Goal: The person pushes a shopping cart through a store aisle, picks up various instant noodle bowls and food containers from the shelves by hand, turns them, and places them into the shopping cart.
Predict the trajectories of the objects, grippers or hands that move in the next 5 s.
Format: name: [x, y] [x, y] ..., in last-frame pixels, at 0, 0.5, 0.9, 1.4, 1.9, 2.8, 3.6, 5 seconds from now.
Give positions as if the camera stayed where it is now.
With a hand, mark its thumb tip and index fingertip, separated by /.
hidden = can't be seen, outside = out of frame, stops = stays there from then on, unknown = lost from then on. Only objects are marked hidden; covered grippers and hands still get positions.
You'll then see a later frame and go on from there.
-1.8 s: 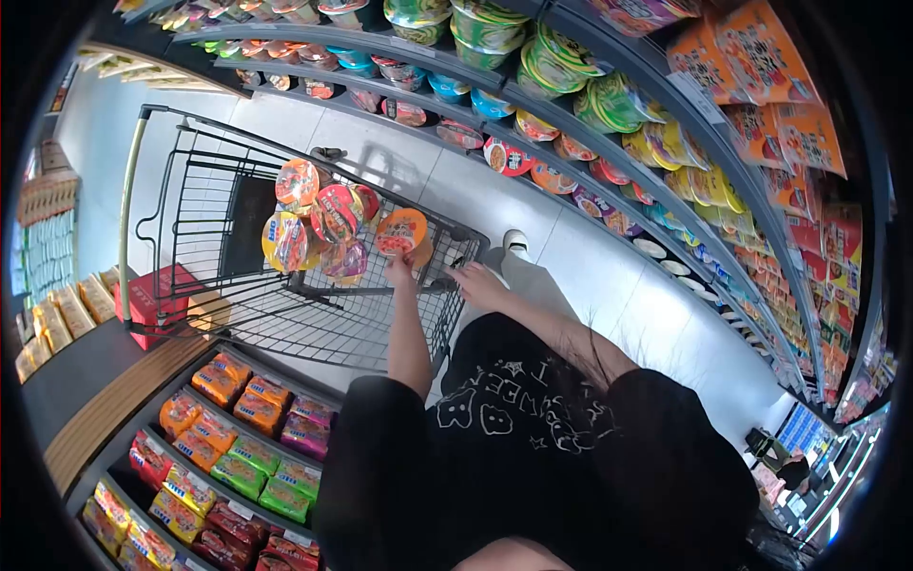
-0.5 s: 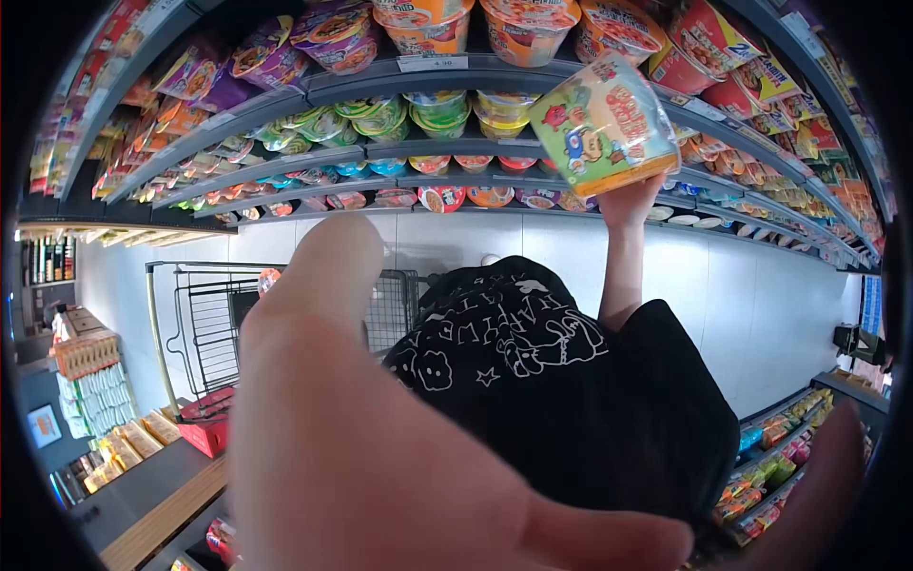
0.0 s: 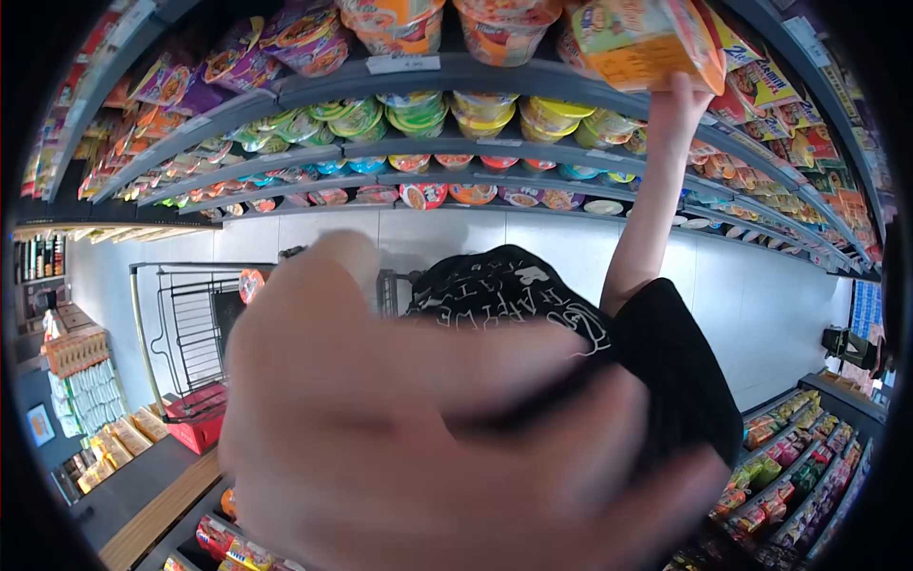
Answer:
metal shopping cart: [214, 328] [214, 328] [214, 328] [214, 328] [214, 328] [214, 328] [193, 406] [148, 322]
orange instant noodle bowl: [645, 40] outside [641, 15] [641, 13] [644, 15] [578, 13] [578, 13] hidden
left hand: [588, 426]/[634, 455] [563, 71]/[589, 52] outside outside [629, 6]/outside [396, 324]/[381, 321] [351, 402]/[352, 399] [203, 342]/[201, 343]
right hand: [674, 67]/[715, 53] [620, 7]/[697, 8] [692, 24]/[686, 3] [672, 16]/outside [668, 6]/outside [392, 333]/[377, 326] [376, 370]/[378, 358] [265, 327]/[270, 302]

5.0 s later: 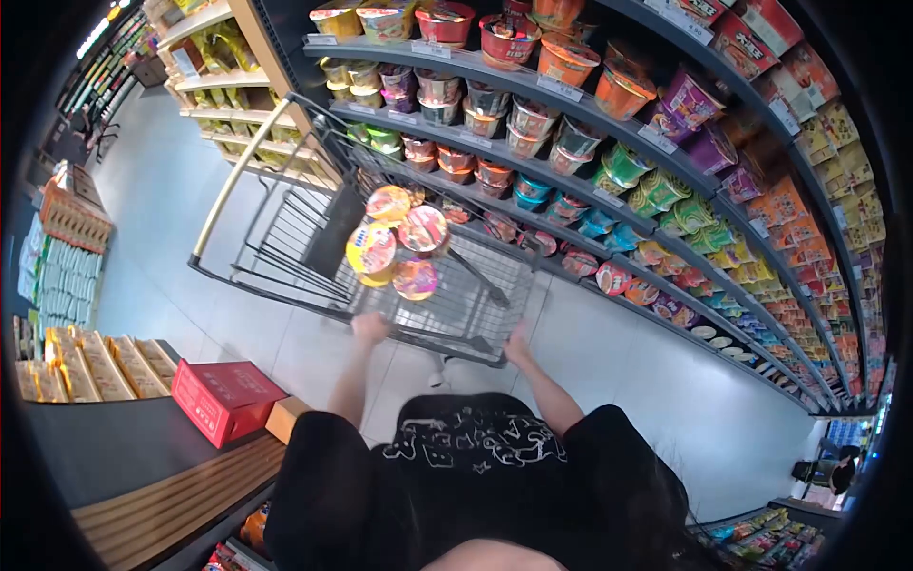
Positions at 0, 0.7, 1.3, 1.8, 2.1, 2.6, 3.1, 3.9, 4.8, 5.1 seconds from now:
metal shopping cart: [385, 257] [319, 220] [309, 206] [322, 216] [333, 217] stops
red instant noodle bowl: [422, 228] [422, 228] [367, 206] [368, 142] outside outside outside stops
left hand: [391, 325]/[378, 324] [330, 291]/[321, 294] [325, 293]/[319, 294] [323, 290]/[319, 292] [338, 238]/[340, 235] [357, 164]/[360, 150] outside outside outside [420, 3]/outside
right hand: [503, 342]/[523, 318] [396, 249]/[409, 226] [367, 213]/[381, 214] [379, 142]/[385, 140] outside/[453, 1] outside [454, 21]/[470, 15] [414, 20]/[414, 14] [466, 21]/[461, 20] [502, 28]/[506, 20]

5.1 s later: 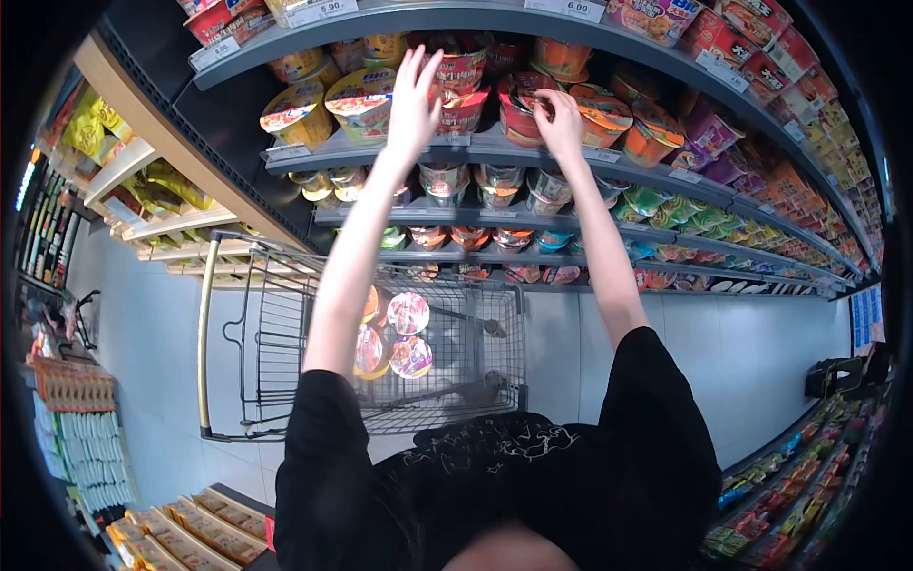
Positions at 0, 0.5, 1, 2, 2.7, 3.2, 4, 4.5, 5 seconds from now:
metal shopping cart: [378, 340] [373, 333] [372, 337] [364, 359] [379, 345] stops
red instant noodle bowl: [408, 313] [408, 313] [408, 313] [406, 309] [418, 307] [464, 347] [564, 366] [539, 373] [557, 353]
left hand: [437, 93]/[442, 55] [451, 397]/[454, 390] [452, 399]/[451, 393] [414, 329]/[407, 331] [420, 318]/[411, 325] [429, 333]/[437, 348] [537, 399]/[511, 331] [557, 400]/[555, 355] [541, 395]/[490, 315]
right hand: [537, 106]/[538, 94] [547, 115]/[542, 110] [506, 103]/[507, 94] [505, 395]/[501, 380] [510, 403]/[509, 389] [494, 334]/[499, 305] [581, 336]/[519, 318] [563, 344]/[535, 298] [567, 317]/[510, 307]

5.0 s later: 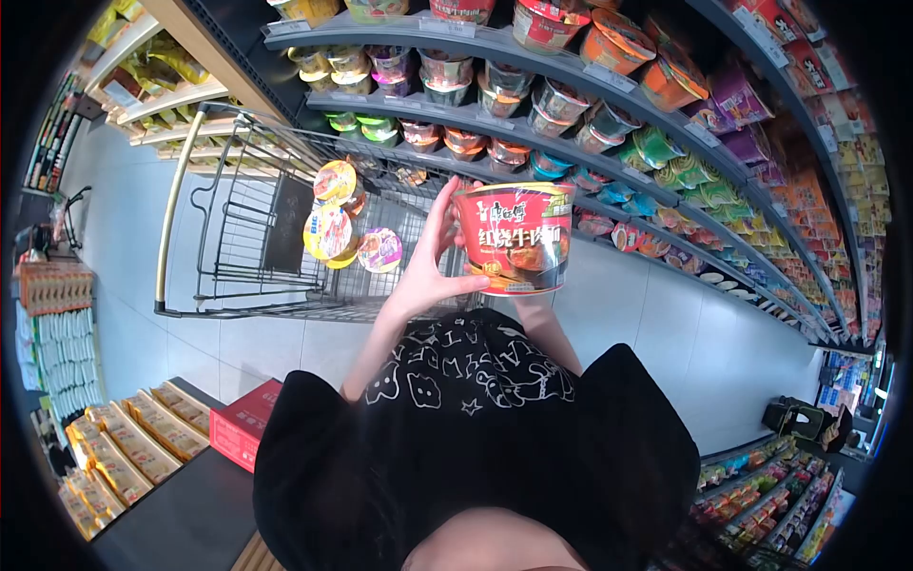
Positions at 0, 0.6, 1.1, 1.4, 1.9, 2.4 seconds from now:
red instant noodle bowl: [516, 237] [455, 220] [437, 224] [429, 222] [424, 182] outside
left hand: [489, 286]/[449, 183] [466, 259]/[404, 186] [443, 253]/[386, 200] [438, 253]/[378, 199] [432, 211]/[370, 160] [567, 6]/outside
right hand: [541, 218]/[480, 195] [464, 243]/[491, 192] [517, 69]/[525, 54] [502, 5]/outside [579, 30]/[567, 16] [567, 22]/[570, 15]

